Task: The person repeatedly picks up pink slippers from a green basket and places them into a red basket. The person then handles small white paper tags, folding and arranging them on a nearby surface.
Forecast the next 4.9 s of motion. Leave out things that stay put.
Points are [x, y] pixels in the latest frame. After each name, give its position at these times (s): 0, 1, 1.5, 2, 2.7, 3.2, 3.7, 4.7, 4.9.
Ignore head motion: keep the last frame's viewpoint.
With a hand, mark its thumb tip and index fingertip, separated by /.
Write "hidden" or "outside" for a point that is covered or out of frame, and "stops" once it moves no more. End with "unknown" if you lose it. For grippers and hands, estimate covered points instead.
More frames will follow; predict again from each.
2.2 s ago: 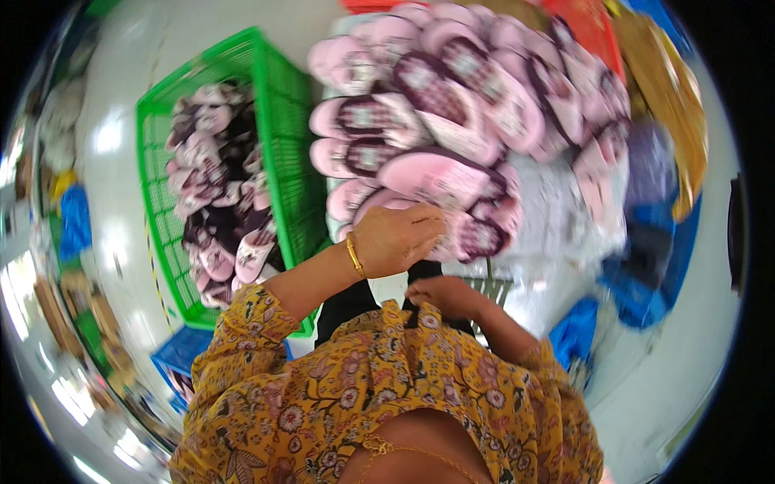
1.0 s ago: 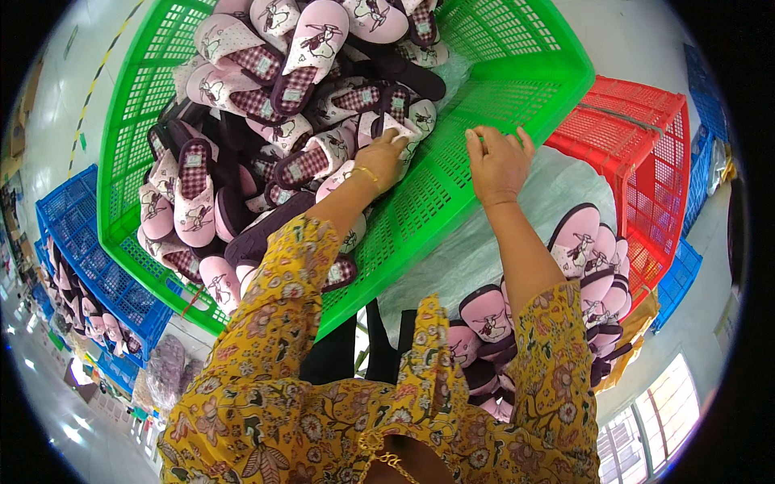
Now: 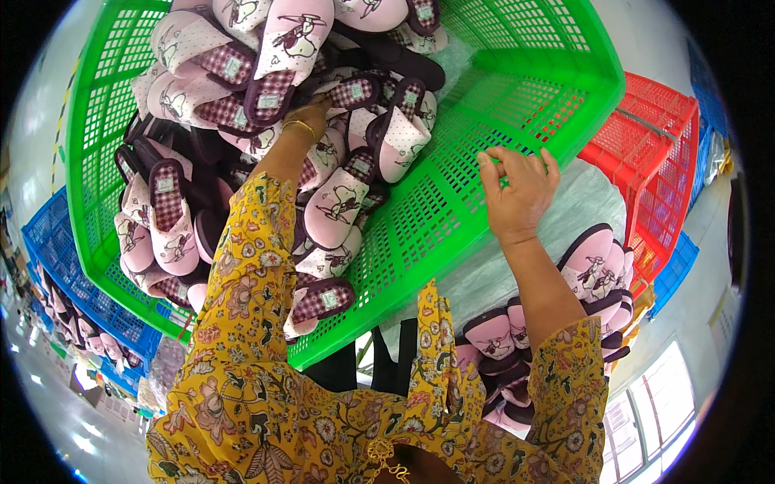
pink cartoon slipper with plaid insole: [339, 97] [386, 121] [391, 105] [373, 123] [386, 124] [426, 159] [318, 167] [251, 61] [222, 40]
pink cartoon slipper with dotted band: [403, 131] [403, 131] [408, 143] [419, 122] [431, 120] stops
left hand: [315, 122]/[326, 101] [391, 121]/[408, 106] [395, 134]/[410, 131] [384, 116]/[383, 111] [389, 130]/[391, 104] [393, 146]/[383, 139] [303, 155]/[292, 135] [201, 88]/[207, 83] [193, 71]/[204, 64]

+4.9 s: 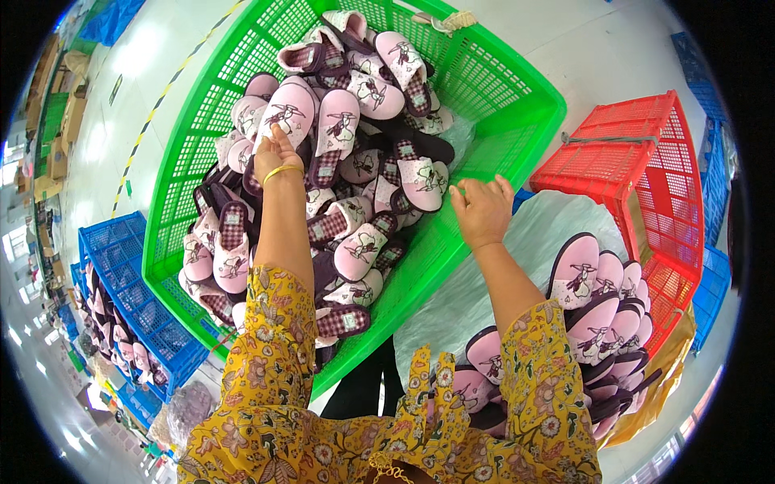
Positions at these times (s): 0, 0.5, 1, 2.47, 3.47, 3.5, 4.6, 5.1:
pink cartoon slipper with plaid insole: [285, 121] [297, 127] [291, 140] stops
pink cartoon slipper with dark trim: [334, 134] [334, 134] [347, 130] [385, 152] [398, 146] [394, 148] [374, 160] [374, 160]
pale pink slipper with plaid insole: [310, 57] [310, 57] [310, 57] [310, 57] [310, 57] [310, 57] [311, 68] [325, 83]
left hand: [264, 139]/[271, 137] [285, 129]/[284, 126] [351, 98]/[341, 90] [385, 142]/[371, 144] [382, 153]/[384, 145] [378, 157]/[380, 149] [344, 93]/[343, 83] [356, 133]/[353, 123]

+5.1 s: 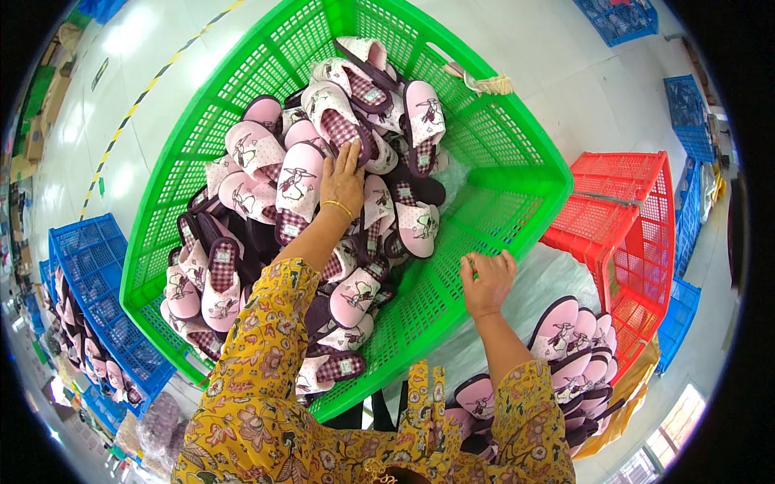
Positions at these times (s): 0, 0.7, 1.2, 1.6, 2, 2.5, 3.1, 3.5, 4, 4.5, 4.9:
left hand: [362, 177]/[360, 164] [371, 222]/[370, 216] [390, 217]/[391, 224] [364, 214]/[370, 221] [356, 222]/[364, 225] [363, 222]/[372, 225] [330, 258]/[332, 256] [295, 379]/[291, 371] [199, 360]/[178, 355] [184, 340]/[177, 344] [182, 342]/[174, 347]
right hand: [467, 261]/[472, 260] [467, 260]/[472, 259] [468, 262]/[473, 260] [468, 261]/[472, 260] [468, 259]/[472, 258] [466, 260]/[471, 260] [467, 259]/[472, 259] [468, 254]/[473, 253] [469, 245]/[474, 243] [479, 244]/[487, 242] [299, 262]/[298, 249]

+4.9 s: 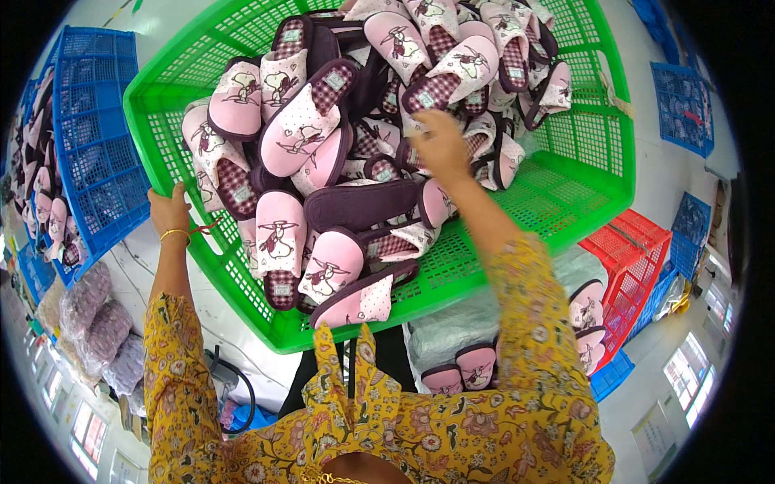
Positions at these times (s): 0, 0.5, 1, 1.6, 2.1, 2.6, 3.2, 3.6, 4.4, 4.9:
pink cartoon slipper with dark sole: hidden [395, 147] [391, 141] [415, 143] [363, 151] [395, 127] [358, 158] [355, 182] [530, 422] [574, 389]
pink slipper with dotted band: [308, 119] [308, 119] [308, 119] [308, 119] [308, 119] [308, 119] [308, 119] [323, 128] [574, 404] [569, 376]
left hand: [180, 182]/[161, 188] [180, 185]/[164, 192] [180, 183]/[166, 190] [183, 185]/[169, 190] [186, 184]/[164, 190] [185, 183]/[163, 188] [183, 185]/[165, 190] [183, 179]/[163, 186] [186, 271]/[181, 280] [214, 275]/[211, 273]
right hand: [416, 134]/[421, 121] [461, 152]/[457, 144] [395, 144]/[411, 137] [435, 156]/[447, 148] [364, 192]/[363, 200] [400, 123]/[421, 115] [340, 135]/[343, 105] [328, 168]/[339, 152] [545, 413]/[549, 404] [571, 380]/[571, 378]

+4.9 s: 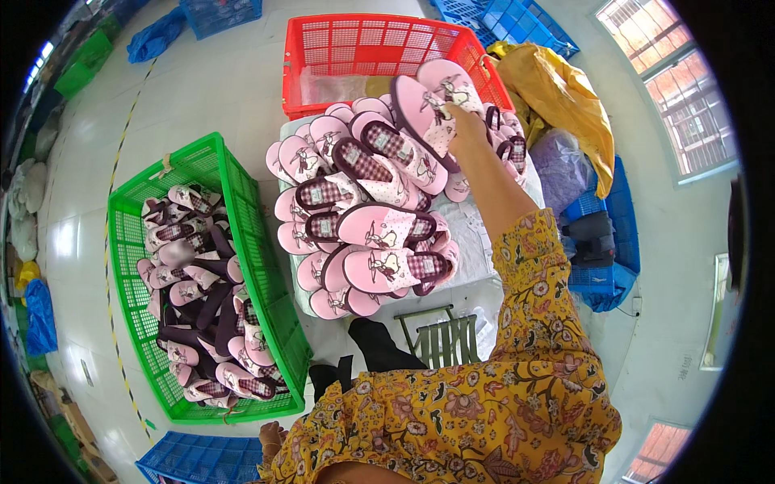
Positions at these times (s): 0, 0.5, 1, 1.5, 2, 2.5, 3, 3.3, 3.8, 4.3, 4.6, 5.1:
pink cartoon slipper with dark sole: [458, 97] [458, 115] hidden hidden hidden hidden hidden hidden hidden hidden hidden hidden
pink Snoopy slipper with plaid insole: [179, 345] [179, 345] [179, 345] [179, 345] [179, 348] [187, 343] [193, 356] [184, 364] [198, 308] [177, 325] stops
pink Snoopy slipper with dotted band: [183, 371] [183, 371] [183, 371] [183, 371] [183, 371] [192, 366] [178, 355] stops
pink slipper with dark purple sole: [208, 351] [208, 351] [208, 351] [208, 351] [208, 351] [208, 351] [208, 351] [208, 351] [208, 351] [208, 351] [210, 345] [166, 323]
left hand: [279, 425]/[277, 426] [281, 422]/[281, 423] [247, 414]/[242, 416] [213, 403]/[212, 414] [211, 409]/[213, 418] stops
right hand: [443, 107]/[446, 105] [462, 121]/[465, 123] [265, 244]/[265, 241] [202, 351]/[204, 348] [177, 347]/[171, 345] [187, 354]/[185, 351] [188, 352]/[190, 345] [189, 356]/[189, 350] [212, 280]/[215, 277] [209, 324]/[214, 313] [209, 335]/[210, 322] [158, 306]/[164, 301]

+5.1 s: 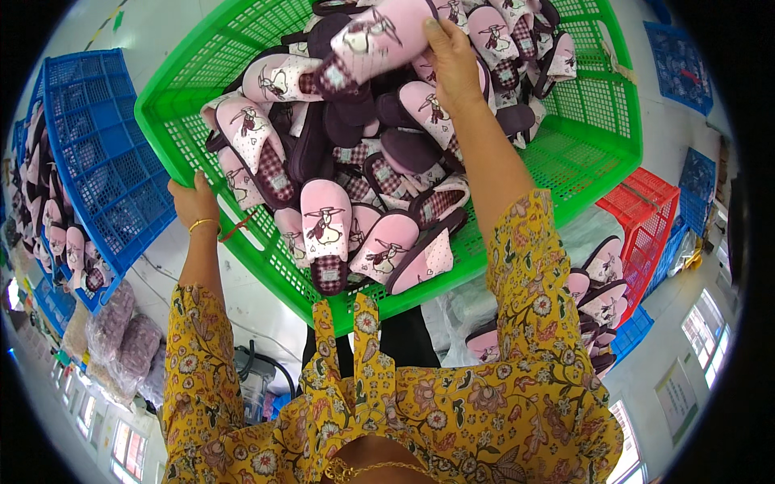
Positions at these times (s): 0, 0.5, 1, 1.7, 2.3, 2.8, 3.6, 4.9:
pink Snoopy slipper with plaid insole: [431, 116] [431, 116] [431, 116] [431, 116] [431, 116] [431, 116] [436, 109] [555, 434]
pink dotted slipper with checked insole: [385, 175] [385, 175] [382, 166] [369, 126] [427, 99] [426, 117] [419, 132] [589, 436]
right hand: [424, 34]/[422, 35] [385, 154]/[389, 146] [370, 143]/[371, 143] [398, 136]/[402, 140] [434, 134]/[431, 140] [439, 144]/[440, 149] [422, 126]/[432, 123] [544, 395]/[555, 372]

